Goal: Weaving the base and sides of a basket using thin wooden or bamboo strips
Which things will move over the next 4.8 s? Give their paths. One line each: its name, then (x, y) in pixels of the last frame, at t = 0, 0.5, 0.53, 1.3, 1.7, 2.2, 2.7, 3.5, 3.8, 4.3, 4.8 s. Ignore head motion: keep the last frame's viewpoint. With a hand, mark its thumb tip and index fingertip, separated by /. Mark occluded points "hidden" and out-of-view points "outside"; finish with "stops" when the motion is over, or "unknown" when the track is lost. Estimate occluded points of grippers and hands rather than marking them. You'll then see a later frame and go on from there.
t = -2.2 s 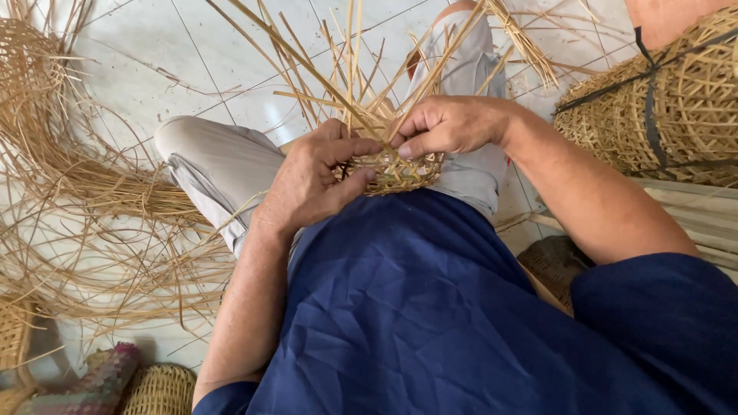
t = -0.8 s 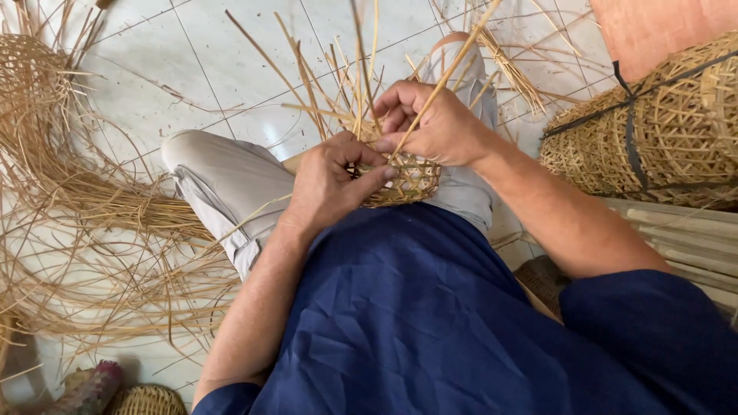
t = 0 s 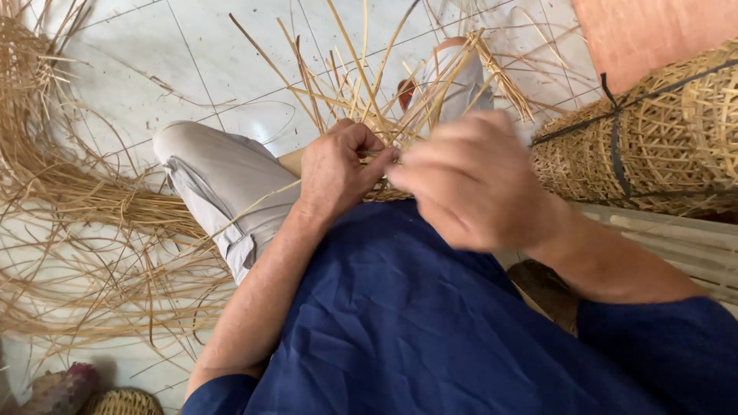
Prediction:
left hand: (391, 151)/(376, 155) (380, 166)/(379, 159) (381, 167)/(377, 160) (381, 164)/(374, 163) (383, 167)/(376, 165) (348, 204)/(347, 189) (376, 151)/(359, 154) (375, 172)/(335, 177) (326, 216)/(293, 228) (343, 83)/(332, 67) (337, 208)/(305, 185)
right hand: (427, 169)/(405, 173) (403, 127)/(371, 142) (401, 128)/(375, 145) (395, 171)/(395, 169) (399, 170)/(393, 167) (398, 160)/(403, 176) (392, 173)/(406, 179) (403, 176)/(413, 184) (404, 176)/(400, 182) (406, 189)/(415, 193) (411, 172)/(412, 177)

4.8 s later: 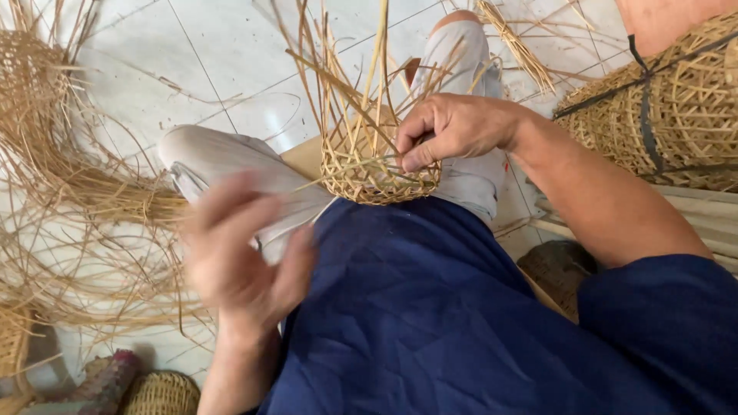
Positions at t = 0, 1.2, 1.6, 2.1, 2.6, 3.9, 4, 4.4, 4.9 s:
small unfinished woven bamboo basket: (377, 161) (389, 164) (385, 166) (386, 166) (387, 167) (393, 169) stops
left hand: (316, 224)/(277, 204) (384, 168)/(376, 173) (380, 170)/(369, 170) (367, 163)/(373, 160) (376, 170)/(382, 167) (394, 185)/(402, 156) (396, 188)/(405, 161) (396, 187)/(403, 159) (399, 188)/(402, 169)
right hand: (405, 171)/(407, 175) (407, 174)/(415, 180) (399, 178)/(412, 180) (386, 182)/(420, 178) (403, 171)/(420, 180) (409, 190)/(419, 174) (415, 189)/(420, 175) (416, 141)/(421, 138) (383, 154)/(389, 135)

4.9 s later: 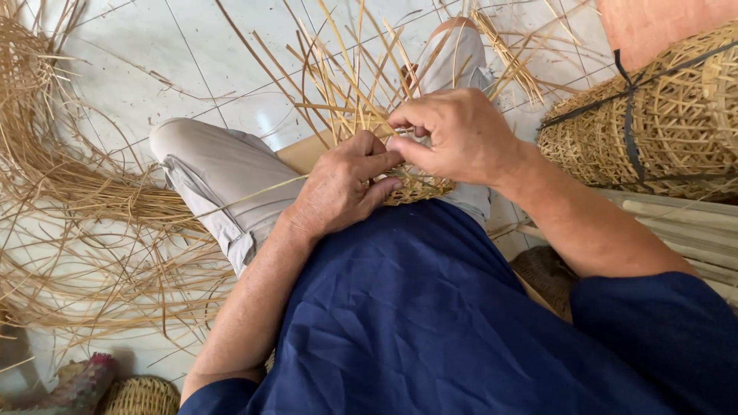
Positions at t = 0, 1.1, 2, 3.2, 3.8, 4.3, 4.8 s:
left hand: (401, 182)/(404, 165) (401, 177)/(405, 147) (399, 181)/(390, 132) (403, 182)/(394, 138) (381, 192)/(382, 182) (387, 162)/(389, 153) (384, 155)/(366, 156)
right hand: (386, 148)/(393, 129) (426, 137)/(410, 153) (414, 178)/(421, 172) (409, 160)/(418, 175) (406, 162)/(419, 177) (407, 168)/(423, 178) (406, 174)/(418, 183)

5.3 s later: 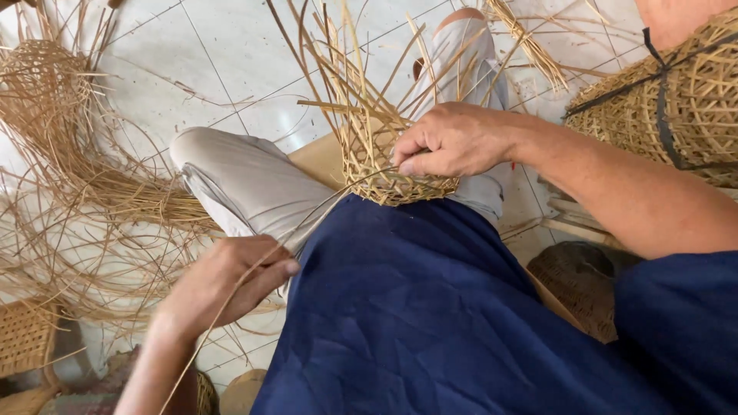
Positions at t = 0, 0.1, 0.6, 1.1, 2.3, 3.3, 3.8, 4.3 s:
small unfinished woven bamboo basket: (394, 164) (398, 167) (388, 172) (388, 170) (314, 186) (310, 184) (325, 175) (333, 171)
left hand: (298, 267)/(275, 284) (316, 272)/(294, 287) (282, 47)/(259, 85) (381, 188)/(363, 144) (297, 184)/(296, 184) (300, 183)/(297, 186) (311, 179)/(318, 160) (326, 181)/(329, 164)
right hand: (402, 172)/(425, 181) (404, 172)/(430, 179) (402, 192)/(425, 196) (403, 170)/(423, 177) (321, 180)/(339, 180) (319, 191)/(330, 180) (339, 175)/(345, 170) (344, 176)/(348, 171)

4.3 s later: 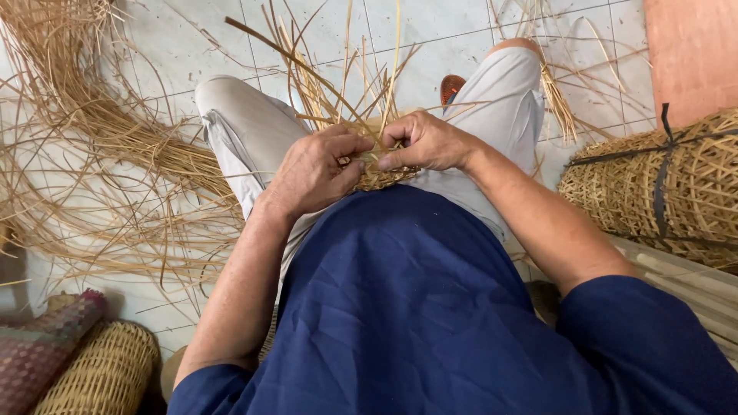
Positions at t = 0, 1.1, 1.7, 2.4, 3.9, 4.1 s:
small unfinished woven bamboo basket: (371, 157) (378, 150) (374, 150) (381, 143) (461, 165) (458, 164)
left hand: (365, 165)/(371, 149) (377, 146)/(376, 144) (381, 144)/(377, 145) (376, 140)/(376, 137) (454, 158)/(437, 145) (453, 157)/(434, 144)
right hand: (378, 165)/(383, 161) (393, 129)/(390, 127) (375, 130)/(363, 116) (408, 111)/(401, 105) (496, 143)/(481, 161) (483, 138)/(480, 155)

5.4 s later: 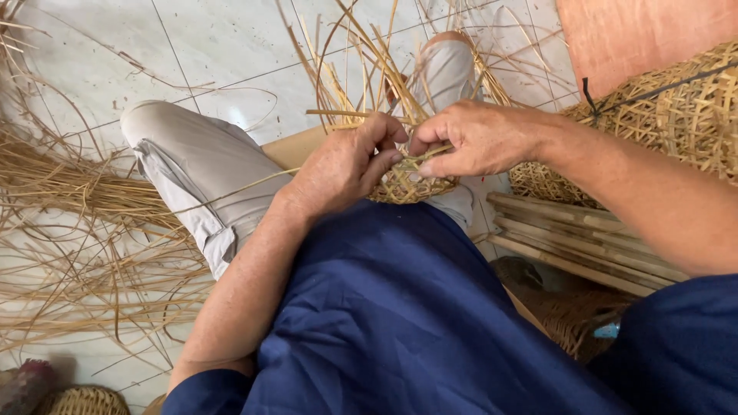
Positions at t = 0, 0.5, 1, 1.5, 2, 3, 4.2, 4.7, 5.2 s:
small unfinished woven bamboo basket: (404, 166) (403, 168) (405, 172) (409, 175) (403, 174) (415, 170) (417, 174) (426, 170) (426, 170)
left hand: (400, 159)/(402, 140) (382, 125)/(390, 122) (379, 149)/(380, 148) (410, 159)/(413, 134) (315, 135)/(297, 180) (387, 169)/(379, 181) (402, 184)/(406, 157) (424, 178)/(431, 151) (425, 184)/(429, 154)
right hand: (424, 166)/(424, 169) (415, 171)/(430, 174) (414, 177)/(431, 181) (413, 185)/(428, 182) (422, 186)/(438, 192) (429, 178)/(438, 186) (432, 176)/(442, 183) (451, 174)/(457, 185) (445, 178)/(450, 183)

